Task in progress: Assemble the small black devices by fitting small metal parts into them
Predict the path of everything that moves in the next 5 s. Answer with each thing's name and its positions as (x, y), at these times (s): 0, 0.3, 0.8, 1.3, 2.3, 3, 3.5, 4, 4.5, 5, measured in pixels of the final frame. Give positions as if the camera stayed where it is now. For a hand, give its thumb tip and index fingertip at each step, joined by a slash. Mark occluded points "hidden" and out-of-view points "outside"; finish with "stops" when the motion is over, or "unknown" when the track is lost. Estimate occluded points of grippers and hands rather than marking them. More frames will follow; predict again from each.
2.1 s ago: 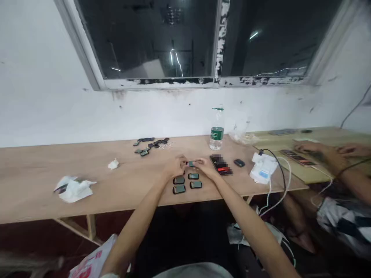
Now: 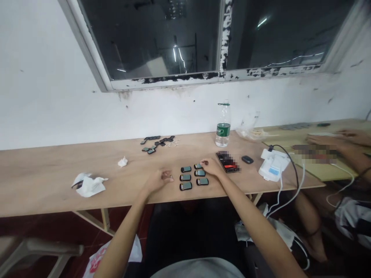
left hand: (173, 180)/(172, 173) (172, 179)/(172, 176) (175, 174)/(176, 173) (182, 175)/(185, 170) (184, 178)/(183, 172) (185, 168)/(185, 168) (183, 169)/(184, 169) (190, 191)/(191, 188) stops
right hand: (201, 164)/(199, 165) (198, 161)/(194, 162) (189, 170)/(188, 168) (191, 169)/(190, 168) (188, 173)/(186, 171) (204, 163)/(201, 162) (202, 185)/(199, 183) (200, 178)/(196, 177) (203, 174)/(199, 174) (203, 171)/(198, 167)

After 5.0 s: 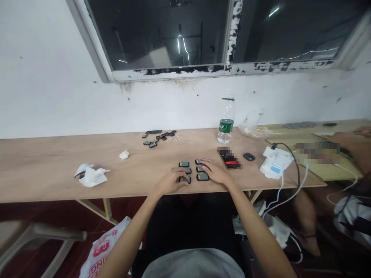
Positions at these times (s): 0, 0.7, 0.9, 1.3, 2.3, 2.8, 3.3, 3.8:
right hand: (203, 167)/(199, 163) (212, 166)/(212, 171) (212, 168)/(213, 172) (208, 167)/(209, 170) (195, 170)/(198, 165) (194, 172)/(197, 168) (195, 171)/(197, 168) (196, 169)/(198, 166)

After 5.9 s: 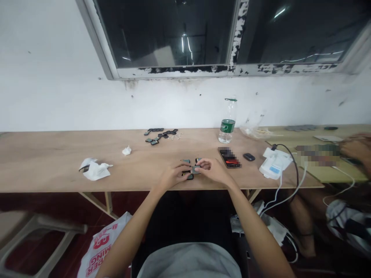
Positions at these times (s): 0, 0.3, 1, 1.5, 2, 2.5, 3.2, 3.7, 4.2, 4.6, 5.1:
small black device with grey-green face: (189, 177) (189, 177) (189, 177) (189, 177) (189, 177) (187, 176) (185, 174) (189, 169) (190, 169) (190, 170) (188, 174)
left hand: (190, 174)/(193, 171) (190, 176)/(193, 172) (190, 175)/(194, 171) (170, 163)/(170, 162) (172, 170)/(173, 166) (173, 171)/(174, 166) (178, 170)/(180, 170) (183, 173)/(186, 171) (183, 174)/(186, 173) (185, 175)/(188, 171) (176, 167)/(177, 165)
right hand: (195, 170)/(196, 167) (195, 171)/(195, 168) (195, 170)/(196, 168) (202, 171)/(204, 171) (204, 171)/(206, 171) (191, 176)/(190, 174) (188, 176)/(190, 173) (190, 170)/(190, 167) (191, 170)/(191, 167) (190, 171)/(191, 168) (191, 173)/(190, 171)

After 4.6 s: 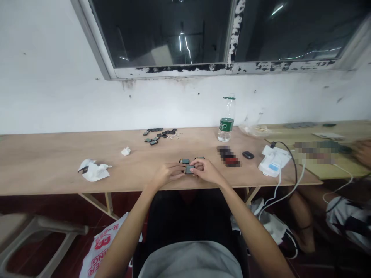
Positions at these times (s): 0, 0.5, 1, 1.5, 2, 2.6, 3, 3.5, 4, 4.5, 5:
small black device with grey-green face: (189, 169) (188, 173) (188, 176) stops
left hand: (184, 174)/(187, 170) (175, 167)/(177, 165) (168, 170)/(168, 169) (170, 170)/(171, 166) (169, 170)/(172, 168) (173, 170)/(172, 168) (181, 169)/(184, 167) (182, 173)/(185, 167) (183, 173)/(186, 168) (169, 165)/(169, 161) (168, 171)/(168, 166)

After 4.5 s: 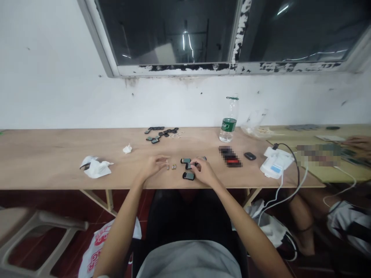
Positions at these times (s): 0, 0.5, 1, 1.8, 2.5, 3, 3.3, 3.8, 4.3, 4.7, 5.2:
left hand: (170, 164)/(170, 160) (169, 170)/(170, 165) (171, 169)/(173, 165) (171, 167)/(172, 165) (165, 162)/(167, 164) (177, 163)/(177, 162) (184, 170)/(187, 166) (183, 171)/(188, 167) (183, 170)/(187, 166) (169, 159)/(171, 160) (166, 170)/(168, 165)
right hand: (192, 166)/(190, 165) (190, 170)/(187, 167) (192, 179)/(188, 178) (190, 173)/(186, 171) (186, 162)/(188, 162) (187, 160)/(188, 158) (190, 165)/(189, 162) (190, 164)/(189, 162) (189, 164)/(189, 162) (188, 157)/(188, 157) (191, 158)/(188, 159)

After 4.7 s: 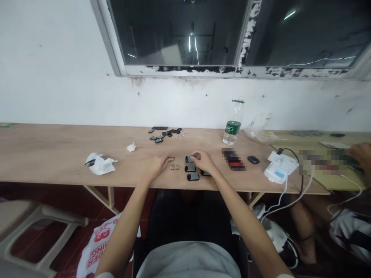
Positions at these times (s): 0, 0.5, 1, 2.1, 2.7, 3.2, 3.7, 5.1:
small black device with grey-green face: hidden hidden (204, 160) (211, 161) (211, 160) (207, 163) (206, 163) (199, 169)
left hand: (173, 159)/(175, 160) (169, 169)/(171, 165) (170, 169)/(172, 165) (173, 168)/(173, 164) (174, 168)/(173, 164) (170, 162)/(171, 163) unknown
right hand: (192, 158)/(191, 157) (194, 159)/(192, 159) (205, 159)/(201, 157) (211, 160)/(212, 159) (212, 159)/(212, 158) (208, 161)/(208, 160) (207, 162)/(206, 160) (199, 168)/(198, 165)

